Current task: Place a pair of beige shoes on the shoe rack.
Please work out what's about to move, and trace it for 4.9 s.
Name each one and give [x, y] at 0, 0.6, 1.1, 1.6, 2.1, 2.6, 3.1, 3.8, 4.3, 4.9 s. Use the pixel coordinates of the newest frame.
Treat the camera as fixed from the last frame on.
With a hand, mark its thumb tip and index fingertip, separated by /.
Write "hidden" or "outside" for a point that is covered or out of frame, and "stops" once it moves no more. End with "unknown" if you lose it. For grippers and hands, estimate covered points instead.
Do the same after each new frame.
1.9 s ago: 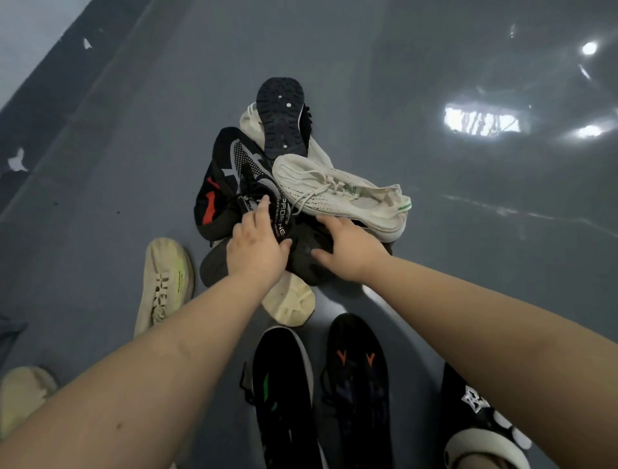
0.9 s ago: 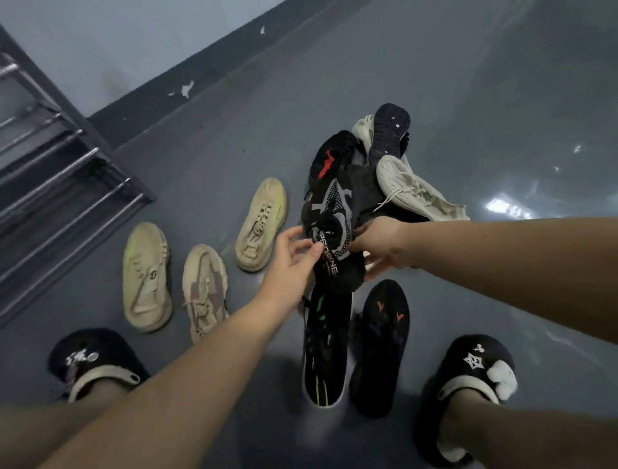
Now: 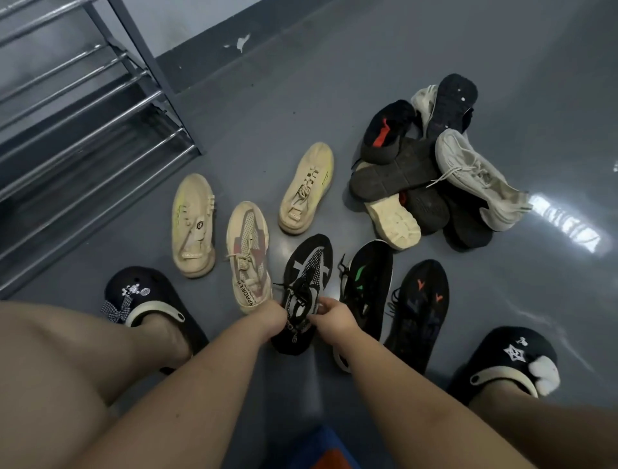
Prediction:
beige shoe with yellow accent: [306, 188] [306, 188] [306, 188] [308, 186] [299, 160] [225, 195] [232, 212] [224, 141] outside outside
beige shoe with round black logo: [193, 224] [193, 224] [193, 224] [193, 224] [193, 224] [193, 224] [194, 227] [164, 172] outside outside
left hand: [284, 317]/[291, 314] [338, 254]/[331, 247] [301, 220]/[294, 214] [289, 211]/[291, 209] [274, 179]/[274, 182] [155, 205]/[163, 207] [191, 245]/[190, 246] [131, 197]/[139, 185] outside unknown
right hand: [307, 318]/[307, 304] [385, 229]/[397, 215] [356, 222]/[362, 214] [300, 211]/[301, 213] [298, 180]/[316, 176] [229, 219]/[233, 208] [242, 238]/[243, 224] [232, 172]/[220, 160] outside unknown

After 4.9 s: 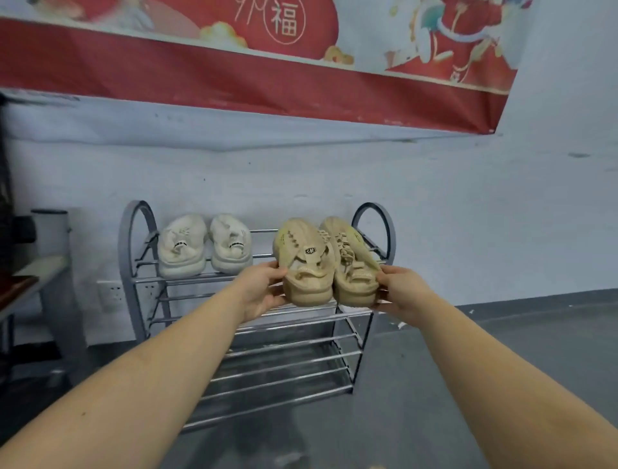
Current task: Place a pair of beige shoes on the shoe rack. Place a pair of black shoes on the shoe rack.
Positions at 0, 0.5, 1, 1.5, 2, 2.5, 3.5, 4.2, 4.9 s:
beige shoe with yellow accent: [351, 261] [332, 241] [333, 246] [334, 249] [334, 249] hidden hidden hidden hidden
beige shoe with round black logo: [304, 261] [297, 241] [298, 245] [298, 248] [298, 248] hidden hidden hidden hidden
left hand: [289, 273]/[300, 265] [281, 243]/[289, 240] [292, 240]/[284, 240] [396, 311]/[389, 281] outside/[521, 444] outside outside outside outside
right hand: [374, 277]/[361, 270] [348, 242]/[340, 244] [354, 242]/[356, 241] [410, 325]/[417, 289] outside/[556, 464] outside outside outside outside

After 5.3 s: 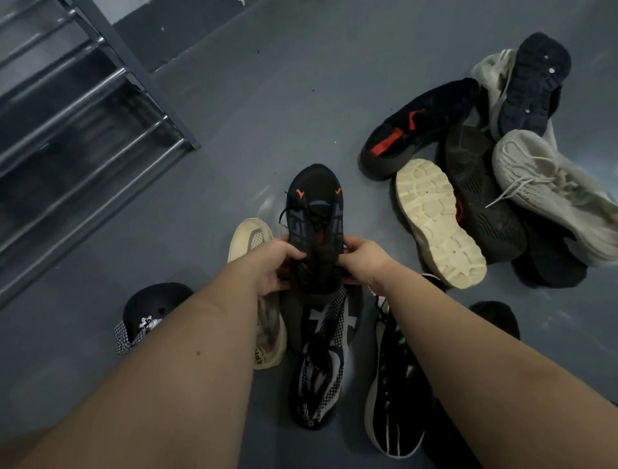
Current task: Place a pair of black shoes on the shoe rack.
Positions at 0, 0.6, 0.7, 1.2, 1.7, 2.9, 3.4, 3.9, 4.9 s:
black shoe with orange marks: [315, 227] [316, 195] [317, 195] [316, 195] [316, 195] [316, 195] [308, 197] [311, 198] [318, 205]
black shoe with orange marks: [494, 319] [494, 319] [494, 319] [494, 319] [488, 396] [380, 244] [353, 191] [358, 193] [373, 195]
left hand: [302, 259]/[313, 242] [313, 238]/[304, 222] [314, 233]/[300, 214] [425, 351]/[418, 322] [477, 431]/[466, 404] [355, 265]/[354, 235] [301, 209]/[291, 192] [307, 230]/[290, 224] [311, 244]/[318, 238]
right hand: [324, 259]/[320, 243] [335, 237]/[339, 213] [348, 241]/[354, 219] [506, 374]/[506, 348] [492, 395]/[502, 386] [386, 263]/[388, 238] [363, 214]/[378, 190] [368, 215]/[380, 195] [385, 225]/[384, 208]

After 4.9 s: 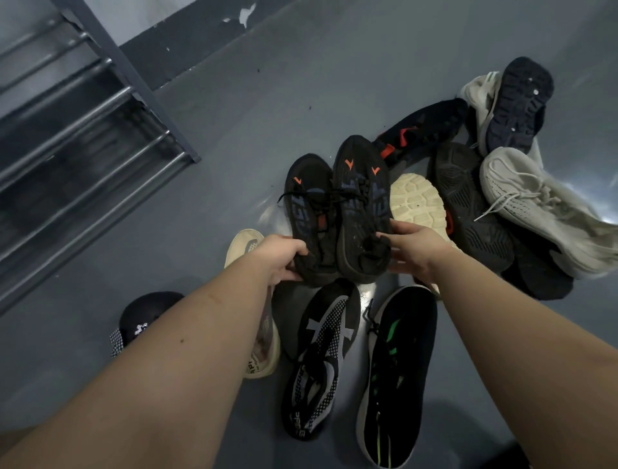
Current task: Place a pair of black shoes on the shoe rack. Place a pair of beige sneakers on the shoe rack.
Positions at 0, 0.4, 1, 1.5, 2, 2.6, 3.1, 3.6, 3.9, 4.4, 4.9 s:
black shoe with orange marks: [312, 218] [275, 220] hidden hidden outside outside outside outside outside outside hidden
black shoe with orange marks: [363, 208] [346, 212] hidden hidden hidden outside outside outside outside outside hidden
left hand: [305, 255]/[311, 249] [252, 267]/[260, 262] unknown
right hand: [375, 237]/[375, 221] [371, 238]/[360, 219] unknown

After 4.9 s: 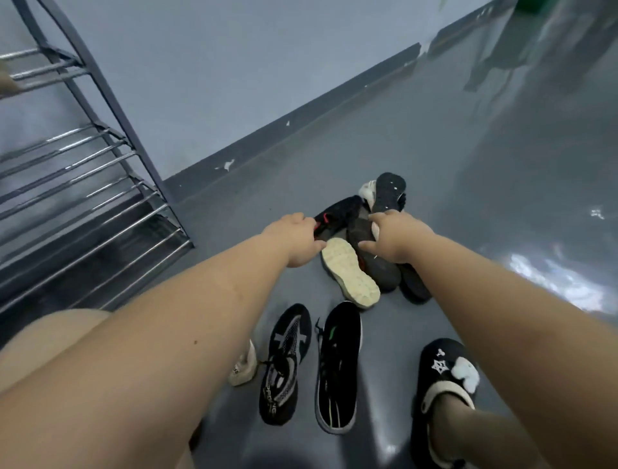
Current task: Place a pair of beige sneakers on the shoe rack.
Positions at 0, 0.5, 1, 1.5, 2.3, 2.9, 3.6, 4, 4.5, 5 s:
beige sneaker with pink and grey panels: [350, 273] [350, 273] [348, 269] [346, 271] [318, 280] [287, 287] [270, 302] [272, 302] [278, 287] [279, 243]
beige sneaker with pink and grey panels: [244, 365] [244, 365] [244, 365] [244, 365] [244, 365] [244, 365] [232, 326] [238, 325] [236, 294] [223, 257]
left hand: [325, 239]/[311, 222] [328, 260]/[319, 248] [346, 274]/[335, 272] [351, 283]/[347, 289] [301, 277]/[316, 288] [280, 301]/[283, 294] [226, 340]/[223, 349] [244, 350]/[242, 352] [237, 315]/[243, 316] [220, 276]/[221, 280]
right hand: [358, 241]/[371, 217] [359, 265]/[371, 250] [364, 283]/[376, 273] [362, 281]/[372, 273] [315, 277]/[312, 280] [289, 289]/[289, 277] [274, 316]/[271, 302] [276, 314]/[274, 301] [282, 300]/[281, 285] [287, 255]/[286, 242]

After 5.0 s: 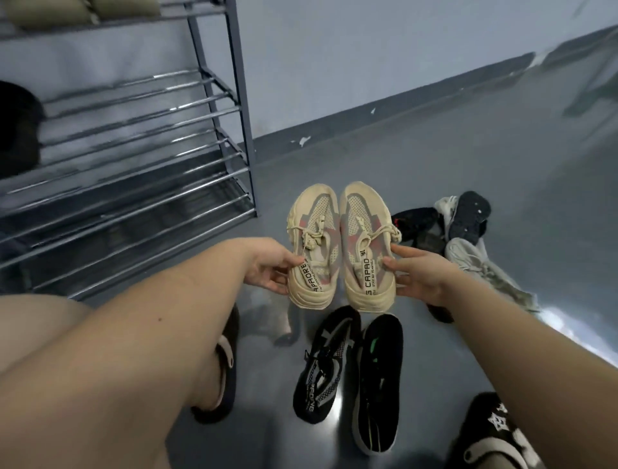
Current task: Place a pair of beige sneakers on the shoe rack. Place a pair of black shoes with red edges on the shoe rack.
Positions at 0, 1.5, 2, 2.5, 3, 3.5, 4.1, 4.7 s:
beige sneaker with pink and grey panels: [368, 246] [166, 100] [163, 101] [165, 95] [165, 95] hidden hidden hidden
beige sneaker with pink and grey panels: [314, 246] [115, 111] [118, 116] [115, 109] [115, 109] hidden hidden hidden
white knit sneaker: [488, 273] [488, 273] [488, 273] [488, 273] [488, 273] [488, 273] [489, 274] [485, 287]
left hand: [306, 264]/[307, 269] [94, 102]/[105, 109] [101, 110]/[105, 125] [179, 138]/[170, 111] [374, 219]/[365, 194] [417, 261]/[407, 245] [466, 296]/[454, 286] [487, 306]/[472, 310]
right hand: [380, 263]/[376, 246] [174, 79]/[179, 83] [170, 89]/[180, 92] [231, 142]/[236, 106] [388, 251]/[395, 217] [461, 272]/[464, 247] [510, 307]/[526, 280] [511, 316]/[509, 314]

